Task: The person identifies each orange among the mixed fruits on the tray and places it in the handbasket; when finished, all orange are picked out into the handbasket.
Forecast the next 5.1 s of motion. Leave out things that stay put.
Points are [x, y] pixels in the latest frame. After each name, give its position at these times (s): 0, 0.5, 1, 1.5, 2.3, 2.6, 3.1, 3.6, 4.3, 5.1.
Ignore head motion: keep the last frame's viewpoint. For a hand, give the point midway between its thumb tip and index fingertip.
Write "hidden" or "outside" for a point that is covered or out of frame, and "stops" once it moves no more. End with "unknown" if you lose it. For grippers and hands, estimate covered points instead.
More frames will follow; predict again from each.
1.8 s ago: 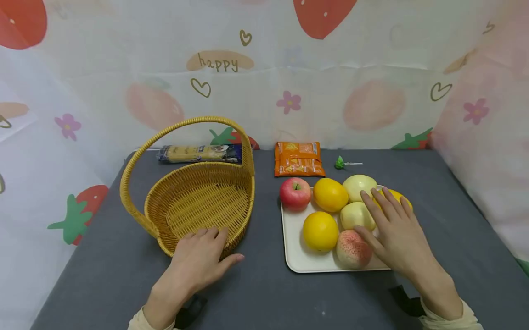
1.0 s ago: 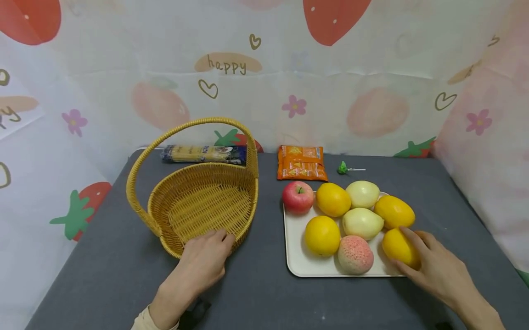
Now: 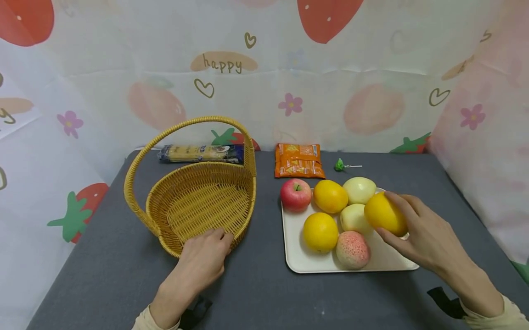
orange: [385, 214] [334, 193] [276, 187] [235, 186] [226, 196] [228, 198] [229, 186] stops
right hand: [370, 211] [322, 192] [268, 187] [229, 188] [221, 196] [224, 196] [229, 189] [227, 189] [239, 182] [371, 187]

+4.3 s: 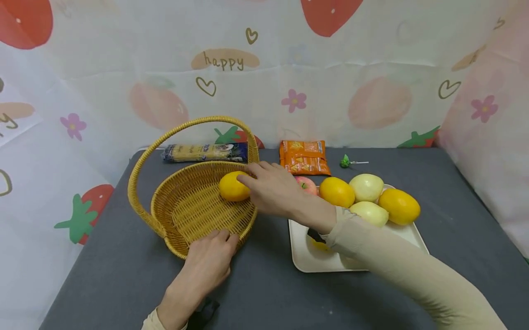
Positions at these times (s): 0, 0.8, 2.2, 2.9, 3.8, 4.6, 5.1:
orange: [399, 206] [399, 206] [397, 202] [390, 180] [279, 176] [220, 205] [221, 206]
right hand: [243, 182] [378, 184] [378, 199] [374, 176] [270, 176] [216, 204] [218, 207]

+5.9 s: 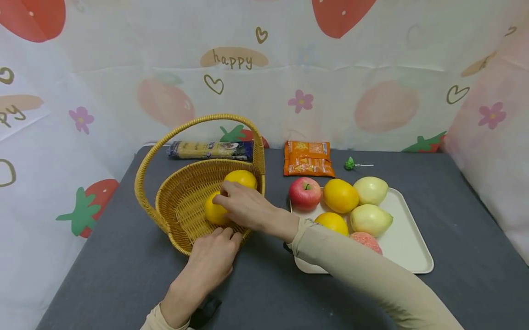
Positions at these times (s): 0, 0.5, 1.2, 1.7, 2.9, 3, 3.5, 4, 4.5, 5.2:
orange: [218, 208] [213, 203] [208, 190] stops
orange: [341, 196] [341, 196] [341, 196] [341, 196] [341, 196] [341, 196] [336, 196] [335, 196] [336, 195] [334, 176]
right hand: [219, 205] [215, 200] [215, 203] [216, 202] [319, 171] [324, 174] [324, 191] [323, 195] [323, 194] [322, 177]

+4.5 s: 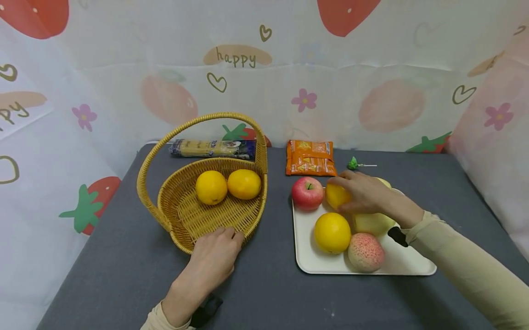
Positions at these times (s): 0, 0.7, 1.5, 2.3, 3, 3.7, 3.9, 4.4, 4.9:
orange: [340, 195] [338, 176] [284, 173] [242, 195] [236, 204] [235, 213] [235, 213] [228, 213] [221, 221]
right hand: [326, 194] [325, 177] [274, 176] [238, 198] [232, 207] [237, 207] [237, 206] [229, 204] [228, 209]

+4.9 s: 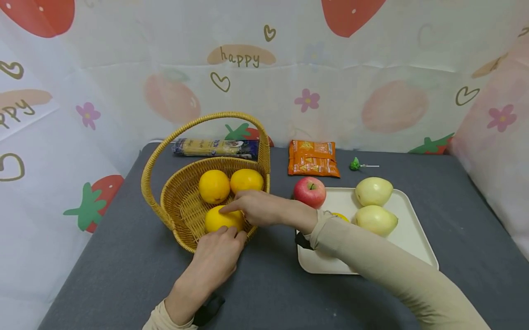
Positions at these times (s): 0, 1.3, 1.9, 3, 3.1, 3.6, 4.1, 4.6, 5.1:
orange: [224, 220] [203, 215] stops
orange: [341, 217] [341, 217] [341, 217] [341, 217] [341, 217] [341, 217] [335, 233] stops
right hand: [231, 208] [216, 213] [218, 213] [314, 201] [318, 205] [320, 225] [320, 232] stops

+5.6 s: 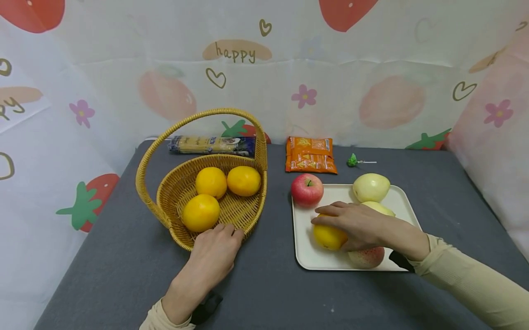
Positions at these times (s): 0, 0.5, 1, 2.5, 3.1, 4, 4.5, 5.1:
orange: [330, 232] [329, 230] [323, 210] [255, 187] [241, 195] [236, 211] stops
right hand: [319, 230] [318, 227] [312, 208] [249, 190] [237, 197] [236, 205] stops

